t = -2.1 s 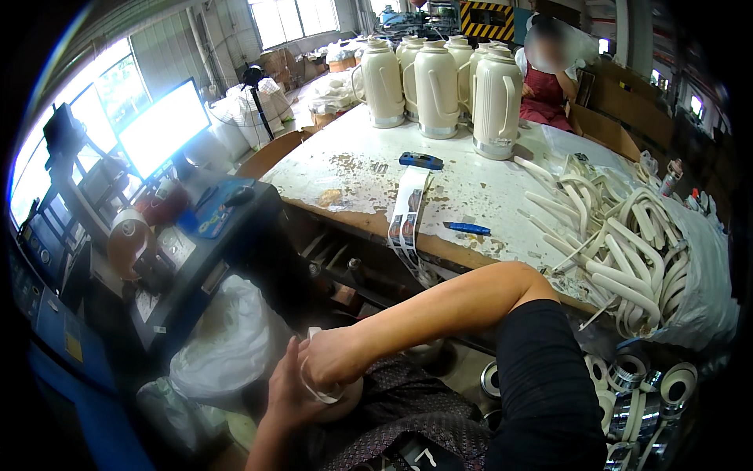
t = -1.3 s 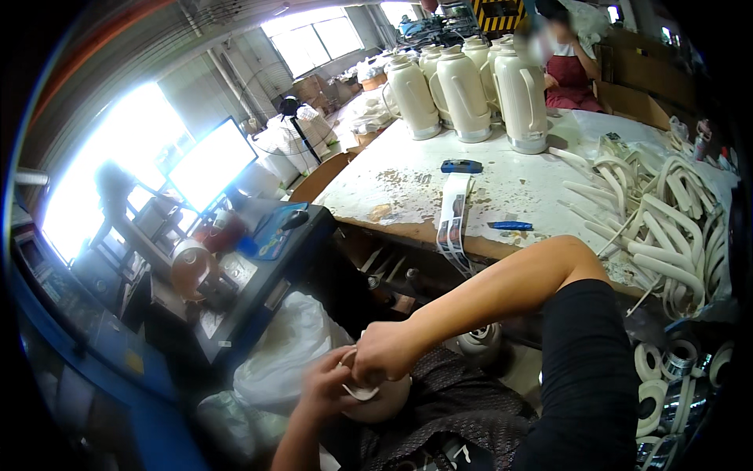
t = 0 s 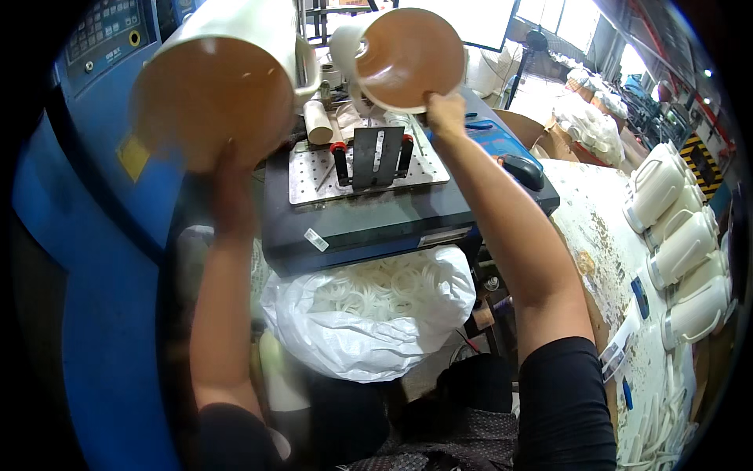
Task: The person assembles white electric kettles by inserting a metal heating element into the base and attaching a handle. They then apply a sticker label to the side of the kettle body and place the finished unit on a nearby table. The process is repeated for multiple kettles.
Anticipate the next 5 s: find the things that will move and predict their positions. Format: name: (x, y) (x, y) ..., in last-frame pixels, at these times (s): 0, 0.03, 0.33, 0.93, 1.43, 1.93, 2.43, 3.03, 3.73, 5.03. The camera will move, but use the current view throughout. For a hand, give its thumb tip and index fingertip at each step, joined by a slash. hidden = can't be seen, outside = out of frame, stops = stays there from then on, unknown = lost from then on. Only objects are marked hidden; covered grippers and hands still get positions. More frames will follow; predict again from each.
white kettle body: (398, 59) (389, 67) (371, 91) stops
white kettle body: (224, 82) (224, 90) (225, 196) (345, 302) (448, 433) (439, 417) (424, 406) (378, 358) (518, 431) (479, 419)
round kettle base with chrome band: hidden hidden hidden hidden hidden outside outside outside (586, 429) (575, 427)
left hand: (236, 145)/(231, 130) (225, 159)/(215, 143) (223, 258)/(192, 237) (341, 382)/(298, 359) (310, 330)/(332, 319) (380, 346)/(385, 338) (355, 338)/(373, 315) (245, 348)/(268, 319) (337, 371)/(348, 340) (265, 361)/(294, 331)
right hand: (425, 92)/(425, 90) (417, 95)/(417, 94) (412, 122)/(411, 111) (412, 359)/(436, 305) (499, 437)/(501, 424) outside outside outside outside/(610, 428) (593, 419)/(591, 380)

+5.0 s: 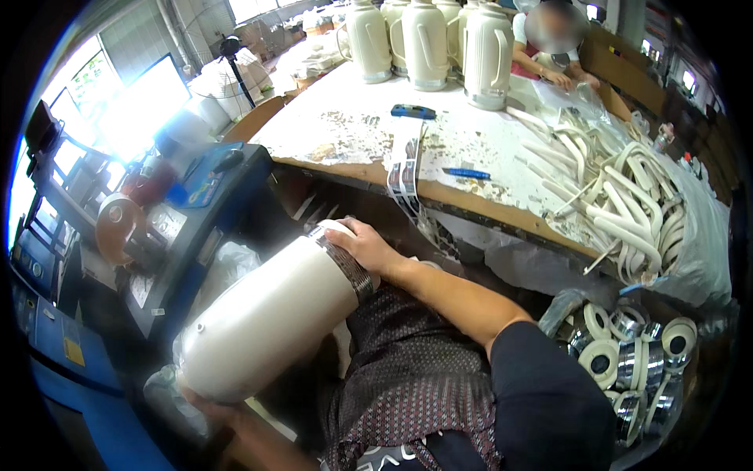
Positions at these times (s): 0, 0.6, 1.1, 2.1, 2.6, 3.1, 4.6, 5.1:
white kettle body: (271, 318) (279, 259) (298, 319) (320, 314) (285, 357) (272, 361) (254, 356) (472, 65)
round kettle base with chrome band: (345, 256) (375, 197) hidden hidden hidden hidden hidden (453, 120)
white U-shaped carrying handle: hidden hidden hidden (552, 86) (365, 294) (253, 267) (120, 359) (436, 58)
left hand: (184, 391)/(188, 366) (145, 367)/(144, 340) (269, 403)/(202, 352) (267, 330)/(257, 335) (278, 398)/(265, 403) (288, 392)/(265, 396) (170, 348)/(195, 339) (340, 332)/(343, 330)
right hand: (318, 239)/(320, 218) (404, 229)/(395, 181) (334, 252)/(335, 263) (565, 98)/(561, 86) (401, 336)/(399, 336) (294, 310)/(290, 326) (278, 341)/(262, 318) (487, 77)/(491, 77)

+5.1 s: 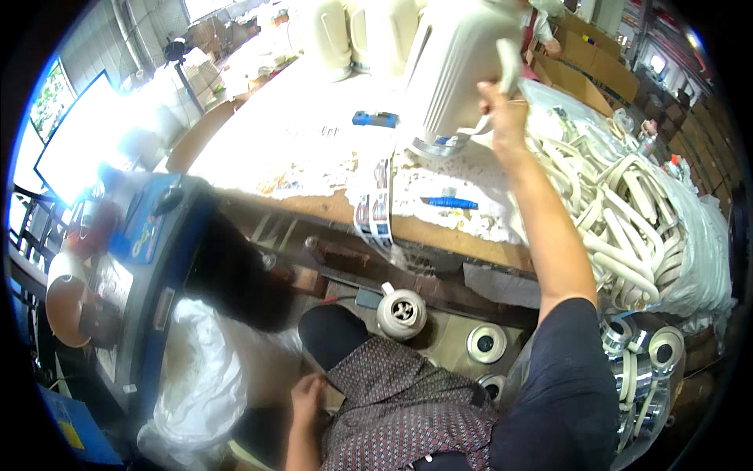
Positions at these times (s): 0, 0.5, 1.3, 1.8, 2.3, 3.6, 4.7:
white kettle body: (461, 68) (505, 56) stops
white kettle body: hidden hidden hidden hidden hidden outside (256, 411)
left hand: (319, 383)/(321, 379) (343, 400)/(339, 396) (356, 401)/(353, 393) (259, 449)/(252, 443) outside unknown
right hand: (482, 85)/(485, 85) (396, 130)/(401, 101) (387, 168)/(384, 160) (438, 276)/(430, 267) (378, 230)/(373, 195) outside/(257, 400) (338, 397)/(330, 395)

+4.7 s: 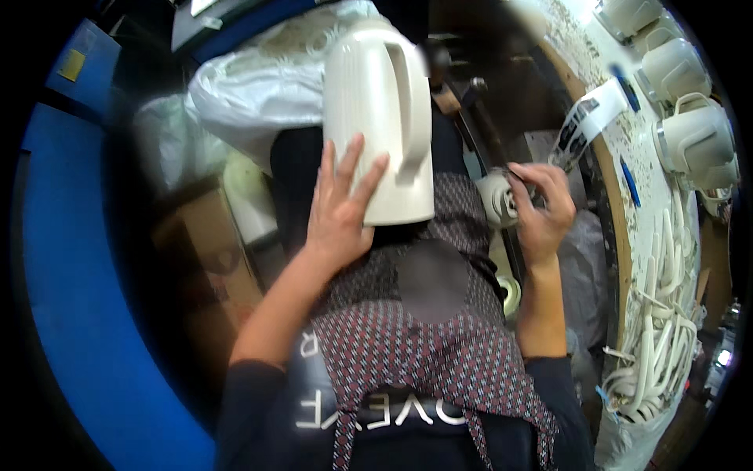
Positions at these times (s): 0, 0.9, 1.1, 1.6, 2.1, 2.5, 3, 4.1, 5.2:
white kettle body: (379, 124) (371, 122) (365, 116) (359, 122) (348, 168) (365, 207) (321, 207) (375, 171) (427, 176)
small sticker label: (508, 173) (381, 212) (367, 207) (354, 199) hidden hidden hidden hidden hidden
translucent white gasket ring: hidden hidden hidden hidden hidden hidden hidden (298, 57) (420, 167)
left hand: (354, 216)/(383, 164) (354, 204)/(349, 207) (345, 201)/(344, 193) (322, 192)/(300, 163) (253, 66)/(292, 46) (315, 102)/(326, 67) (293, 121)/(296, 38) (378, 179)/(356, 165) (450, 213)/(391, 70)
right hand: (512, 181)/(517, 170) (399, 211)/(405, 204) (385, 211)/(398, 207) (370, 182)/(405, 127) (433, 220)/(430, 177) (299, 160)/(306, 113) (294, 227)/(327, 148) (308, 72)/(311, 64) (442, 208)/(433, 197)

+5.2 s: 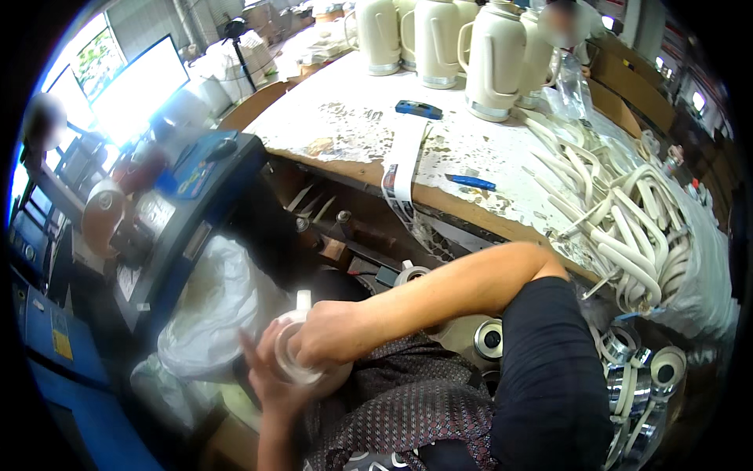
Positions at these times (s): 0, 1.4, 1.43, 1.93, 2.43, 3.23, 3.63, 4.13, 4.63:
white kettle body: (104, 217) (72, 247) (68, 261) (115, 355) (206, 304) (295, 342) (284, 354) (274, 346) (256, 329)
white kettle body: (308, 351) (143, 120) (135, 127) (116, 207) (112, 212) stops
round kettle base with chrome band: hidden hidden hidden hidden hidden (573, 340) (581, 334) (578, 331) (296, 264)
left hand: (330, 365)/(232, 326) (97, 256)/(97, 243) (96, 264)/(94, 250) (165, 371)/(146, 373) (282, 383)/(228, 371) (180, 307)/(195, 293) (182, 331)/(197, 326) unknown
right hand: (326, 365)/(314, 364) (174, 123)/(174, 122) (165, 132)/(166, 128) (140, 189)/(131, 171) (277, 300)/(260, 276) (568, 327)/(576, 326) (567, 344)/(587, 324) (562, 334)/(575, 319) (307, 330)/(307, 255)

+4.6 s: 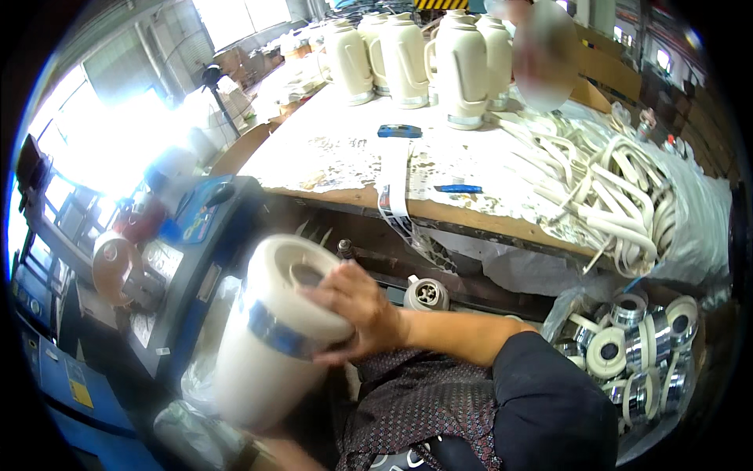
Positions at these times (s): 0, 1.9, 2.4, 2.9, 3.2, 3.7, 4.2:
white kettle body: (268, 353) (266, 371) (264, 367) (324, 401) (282, 351) (313, 347) (307, 385)
round kettle base with chrome band: (296, 294) (297, 322) (323, 296) (386, 355) (345, 328) hidden hidden
white U-shaped carrying handle: hidden hidden hidden hidden hidden (528, 131) (491, 104)
right hand: (316, 353)/(305, 284) (334, 369)/(307, 309) (307, 285)/(314, 262) (357, 340)/(361, 347) (470, 116)/(484, 108) (540, 130)/(547, 138) (515, 117)/(508, 125)

